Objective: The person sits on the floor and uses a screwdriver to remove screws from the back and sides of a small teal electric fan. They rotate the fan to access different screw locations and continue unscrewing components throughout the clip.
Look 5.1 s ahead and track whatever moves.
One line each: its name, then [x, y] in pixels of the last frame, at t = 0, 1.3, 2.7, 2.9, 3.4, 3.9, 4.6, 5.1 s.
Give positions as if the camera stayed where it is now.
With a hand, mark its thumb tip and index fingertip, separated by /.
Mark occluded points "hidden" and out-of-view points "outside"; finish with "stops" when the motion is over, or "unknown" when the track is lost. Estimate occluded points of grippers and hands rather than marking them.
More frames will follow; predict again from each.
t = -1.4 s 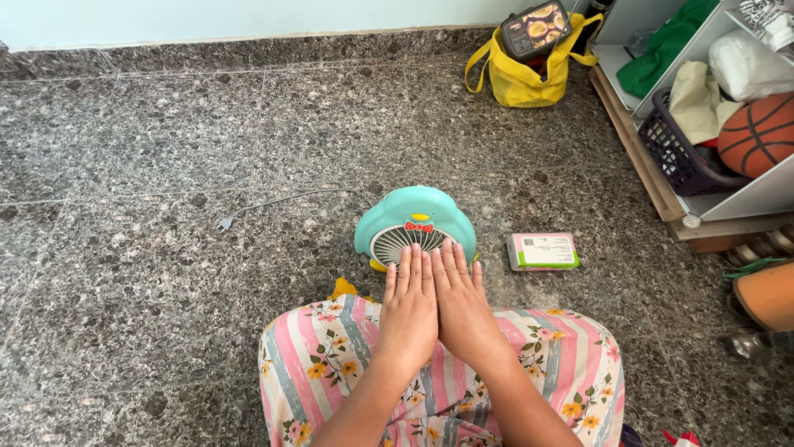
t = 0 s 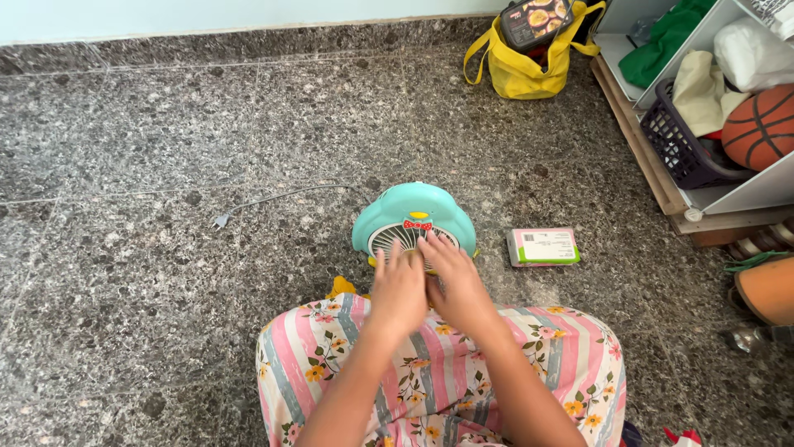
small teal electric fan: [414, 225] [404, 225] [382, 235] [379, 235] [383, 239] [414, 243] stops
green-handled screwdriver: hidden hidden [476, 259] [476, 259] [483, 247] [479, 249] [457, 205] [415, 215]
left hand: [417, 286]/[416, 248] [400, 229]/[366, 216] [364, 235]/[344, 222] [362, 234]/[340, 222] [351, 228]/[343, 222] [375, 234]/[374, 222] [385, 230]/[373, 205] [392, 229]/[376, 205]
right hand: [431, 282]/[423, 242] [424, 238]/[447, 209] [469, 268]/[482, 266] [471, 266]/[482, 270] [481, 247]/[487, 248] [480, 243]/[482, 244] [446, 203]/[452, 200] [419, 216]/[422, 215]

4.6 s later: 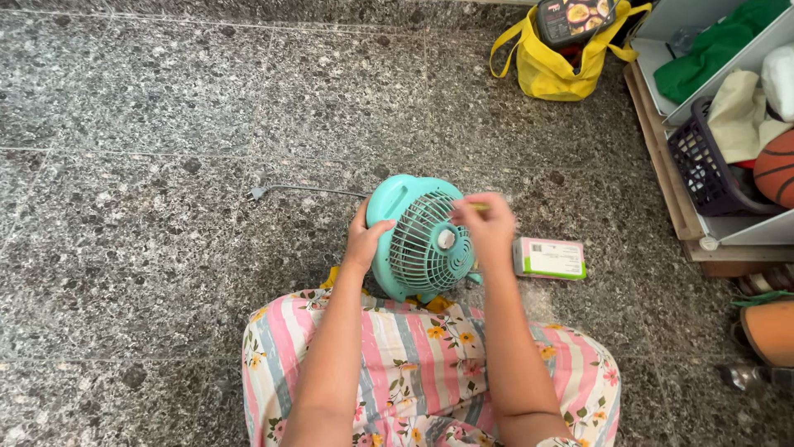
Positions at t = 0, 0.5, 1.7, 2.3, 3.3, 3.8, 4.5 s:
small teal electric fan: [421, 238] [422, 238] [418, 247] [424, 256] [431, 259] [393, 240] [400, 238]
green-handled screwdriver: [471, 207] [426, 213] [420, 211] [414, 218] [430, 224] hidden hidden
yellow and black screwdriver: hidden hidden hidden hidden hidden [473, 256] [478, 235]
left hand: [391, 223]/[381, 194] [398, 223]/[384, 194] [393, 224]/[380, 197] [393, 232]/[385, 205] [403, 235]/[396, 206] [361, 201]/[348, 191] [363, 196]/[355, 198]
right hand: [459, 203]/[466, 201] [429, 214]/[432, 213] [423, 215]/[425, 216] [432, 230]/[432, 220] [446, 236]/[434, 217] [492, 239]/[499, 244] [473, 227]/[481, 227]

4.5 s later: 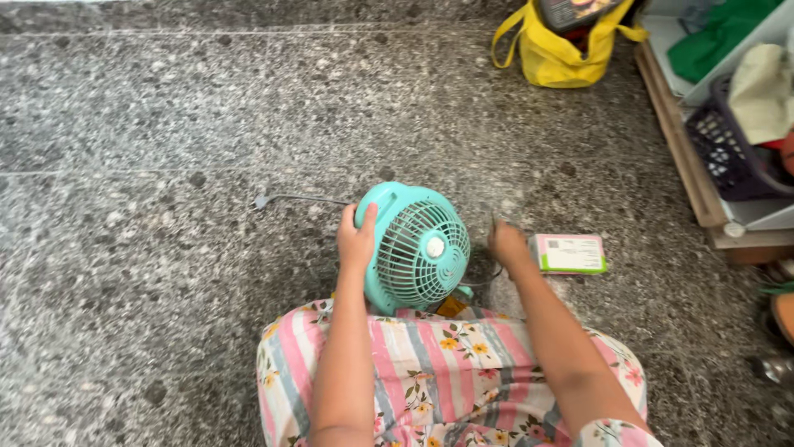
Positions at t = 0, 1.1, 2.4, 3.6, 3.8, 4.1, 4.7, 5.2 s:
yellow and black screwdriver: [493, 236] [415, 214] [410, 221] [416, 220] [416, 220] [410, 222] [414, 221] [418, 221]
left hand: [373, 206]/[365, 207] [381, 203]/[380, 204] stops
right hand: [487, 228]/[495, 226] [420, 218]/[424, 222] [431, 238]/[426, 228] [419, 221]/[432, 225] [420, 225]/[430, 227] [425, 238]/[418, 216] [434, 239]/[432, 225] [422, 221]/[437, 228]

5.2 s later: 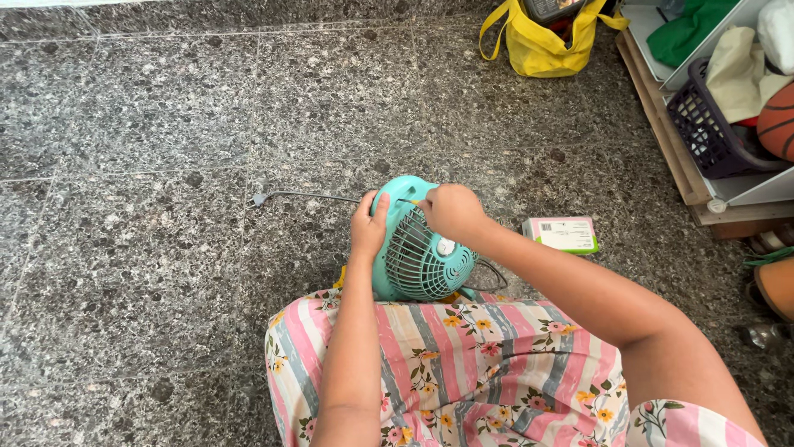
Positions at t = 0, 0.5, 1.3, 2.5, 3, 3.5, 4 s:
right hand: [421, 205]/[435, 211] [420, 209]/[434, 214] [425, 210]/[437, 210] [424, 208]/[430, 205] [425, 206]/[432, 203] [425, 210]/[429, 202] [406, 200]/[414, 197]

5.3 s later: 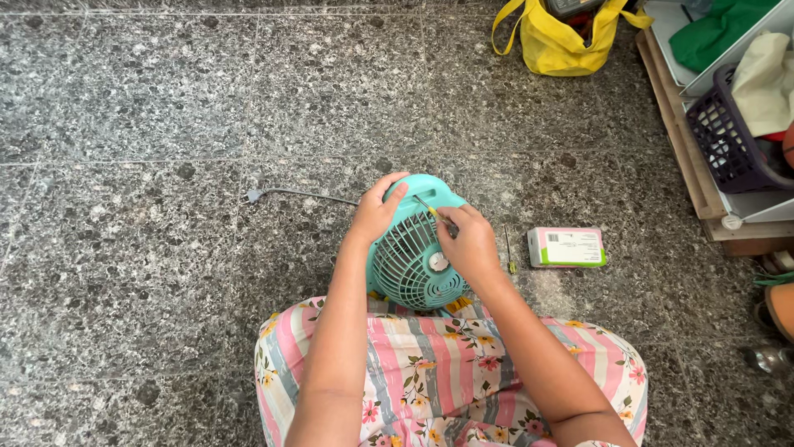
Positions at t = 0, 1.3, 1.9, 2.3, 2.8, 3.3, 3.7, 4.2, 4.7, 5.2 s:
yellow and black screwdriver: [433, 211] [431, 210] [433, 212] [430, 217] [428, 215] [440, 211] [419, 209] [406, 207] [434, 206] [428, 214]
left hand: [406, 185]/[407, 176] [409, 190]/[408, 178] [409, 195]/[404, 180] [405, 198]/[399, 183] [403, 196]/[397, 183] [402, 198]/[398, 185] [403, 198]/[398, 185] [396, 196]/[391, 185] stops
right hand: [439, 223]/[440, 211] [442, 228]/[437, 213] [446, 225]/[437, 213] [443, 227]/[430, 214] [443, 229]/[427, 215] [423, 214]/[430, 204] [413, 208]/[417, 204] [402, 209]/[410, 208] [426, 219]/[443, 201] [434, 221]/[435, 214]

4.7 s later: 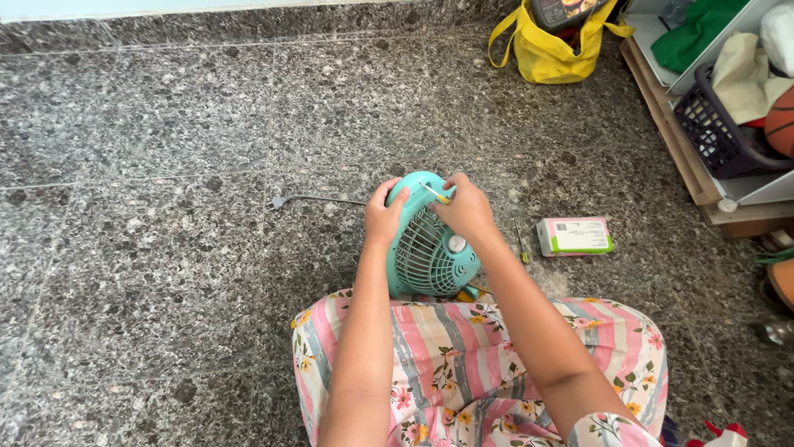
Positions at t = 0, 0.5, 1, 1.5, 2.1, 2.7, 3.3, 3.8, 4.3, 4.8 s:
right hand: [434, 209]/[449, 192] [441, 209]/[442, 204] [439, 209]/[439, 204] [440, 210]/[443, 204] [445, 210]/[446, 205] [451, 210]/[442, 201] [462, 207]/[450, 199] [448, 209]/[441, 203] stops

